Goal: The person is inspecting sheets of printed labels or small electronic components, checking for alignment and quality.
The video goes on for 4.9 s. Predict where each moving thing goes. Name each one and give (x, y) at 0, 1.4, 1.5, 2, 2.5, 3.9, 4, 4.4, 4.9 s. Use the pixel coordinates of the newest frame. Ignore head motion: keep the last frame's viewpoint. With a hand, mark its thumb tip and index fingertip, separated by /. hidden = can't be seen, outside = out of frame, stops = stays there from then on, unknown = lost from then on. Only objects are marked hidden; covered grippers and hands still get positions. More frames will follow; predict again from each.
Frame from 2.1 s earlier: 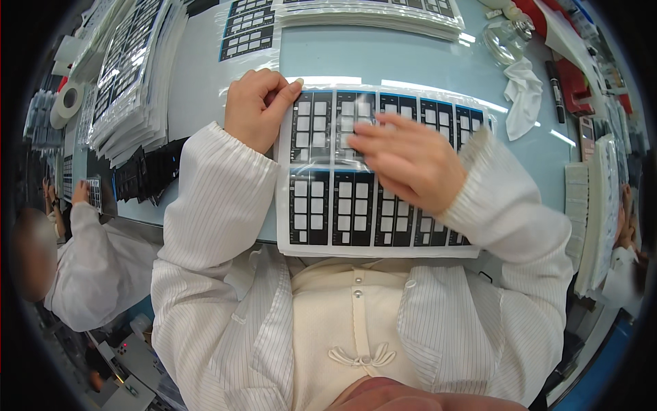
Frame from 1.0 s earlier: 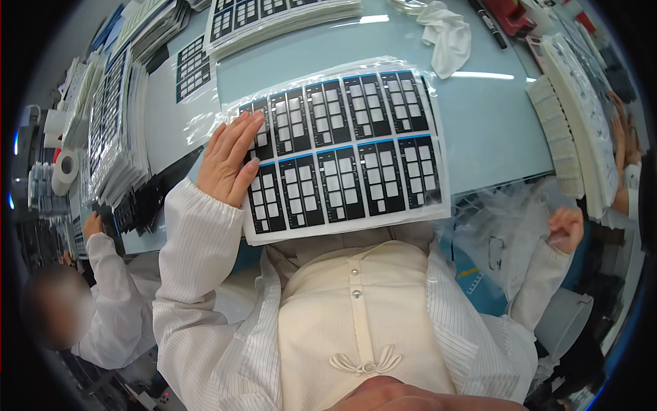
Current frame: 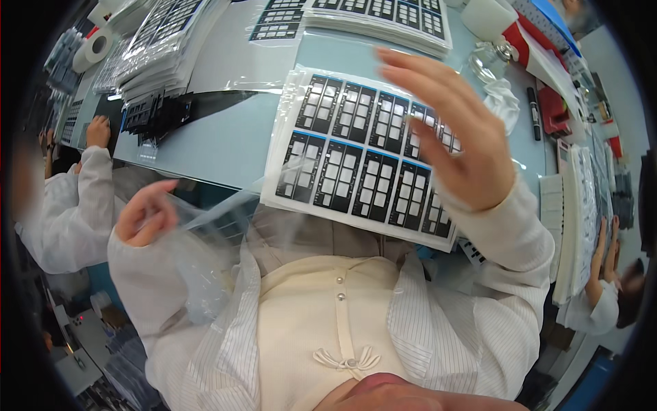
sheet of black printed labels: (368, 149) (376, 160) (372, 164) (384, 174) (377, 181) (376, 176) (376, 176) (374, 178) (369, 183)
left hand: (161, 216)/(167, 185) (276, 82)/(272, 93) (292, 67)/(276, 86) (294, 75)/(275, 97) (303, 90)/(285, 98) (288, 84)/(272, 95) (288, 85)/(272, 96) (284, 85)/(268, 96) (281, 83)/(269, 93)
right hand: (428, 115)/(397, 73) (462, 127)/(467, 108) (460, 124)/(464, 106) (478, 130)/(478, 110) (467, 136)/(466, 120) (483, 159)/(475, 156) stops

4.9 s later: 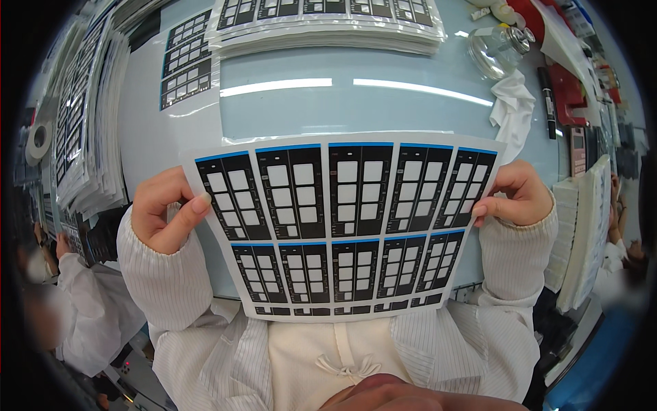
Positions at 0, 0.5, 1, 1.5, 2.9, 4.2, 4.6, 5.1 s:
sheet of black printed labels: (352, 238) (352, 238) (357, 234) (355, 232) (342, 228) (354, 217) (351, 225) (354, 226)
left hand: (204, 203)/(200, 209) (201, 201)/(194, 210) (198, 200)/(190, 208) (200, 196)/(190, 206) (203, 231)/(195, 242) (200, 221)/(200, 230) stops

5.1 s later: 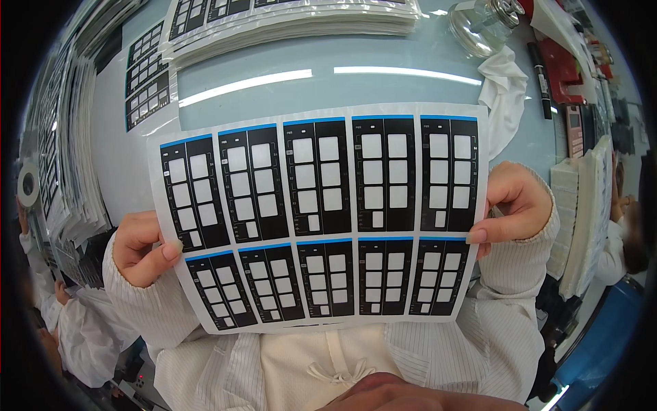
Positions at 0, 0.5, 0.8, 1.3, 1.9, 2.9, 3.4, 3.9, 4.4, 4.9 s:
sheet of black printed labels: (324, 237) (325, 237) (327, 239) (330, 233) (329, 232) (326, 225) (327, 226) (331, 225) (325, 209) (327, 231)
left hand: (172, 247)/(175, 255) (172, 245)/(176, 254) (174, 247)/(178, 257) (177, 235)/(179, 253) (181, 236)/(181, 254) (187, 230)/(188, 250) (189, 238)/(189, 255) (190, 236)/(191, 248) (193, 233)/(183, 249) (220, 307)/(215, 297)
right hand: (478, 238)/(475, 240) (480, 235)/(480, 238) (483, 232)/(485, 237) (488, 216)/(484, 221) (489, 216)/(486, 220) (497, 207)/(491, 213) (498, 209)/(490, 212) (500, 202)/(495, 210) (480, 191)/(485, 201) (468, 198)/(469, 204)

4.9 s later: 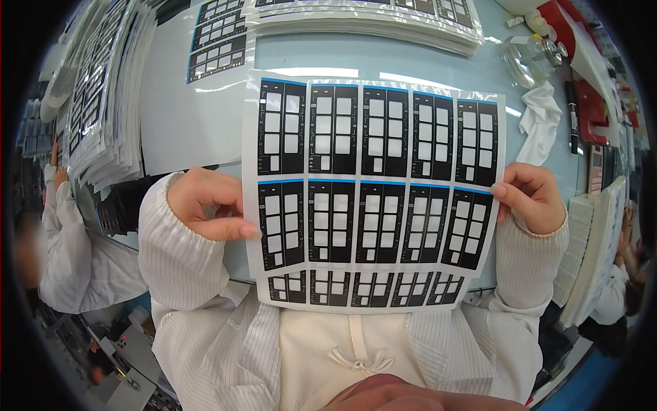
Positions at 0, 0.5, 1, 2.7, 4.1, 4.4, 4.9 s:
sheet of black printed labels: (380, 180) (386, 133) (385, 125) (387, 124) (387, 138) stops
left hand: (252, 232)/(247, 225) (240, 181)/(225, 188) (235, 165)/(217, 178) unknown
right hand: (498, 188)/(498, 196) (527, 161)/(524, 164) (528, 160)/(523, 163) (525, 160)/(522, 165) (504, 160)/(505, 178) stops

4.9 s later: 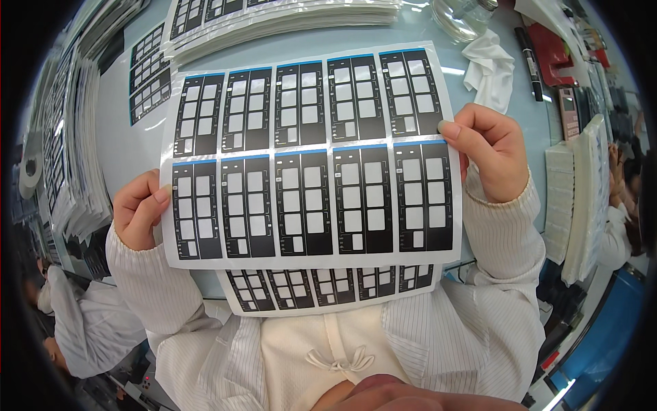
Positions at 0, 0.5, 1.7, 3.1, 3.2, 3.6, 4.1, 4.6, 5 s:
left hand: (160, 192)/(159, 209) (165, 195)/(159, 213) (171, 196)/(163, 212) (175, 196)/(165, 213) (175, 196)/(165, 213) (178, 196)/(168, 213) (178, 196)/(171, 215) (181, 196)/(178, 216) (183, 202)/(178, 217)
right hand: (448, 128)/(453, 146) (455, 128)/(460, 144) (463, 125)/(465, 138) (467, 114)/(465, 129) (466, 114)/(465, 130) (466, 116)/(465, 132) (468, 112)/(469, 129) (477, 113)/(477, 125) (478, 113)/(481, 127)

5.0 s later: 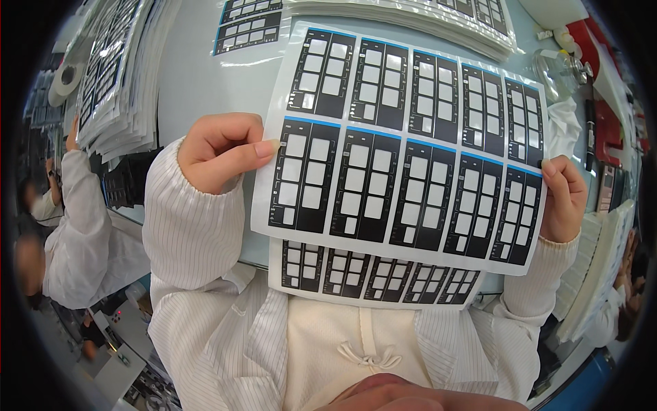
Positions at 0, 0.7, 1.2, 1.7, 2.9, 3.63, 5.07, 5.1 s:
sheet of black printed labels: (415, 139) (424, 134) (423, 134) (420, 137) (420, 140) (425, 136) outside outside
left hand: (266, 151)/(251, 166) (270, 156)/(253, 167) (269, 154)/(252, 165) (268, 150)/(254, 164) (267, 144)/(253, 161) (266, 148)/(258, 157) outside outside
right hand: (546, 166)/(544, 178) (558, 169)/(554, 182) (555, 168)/(552, 181) (552, 166)/(548, 179) (545, 165)/(543, 180) (549, 167)/(545, 180) (500, 1)/(513, 2) (494, 6)/(511, 3)

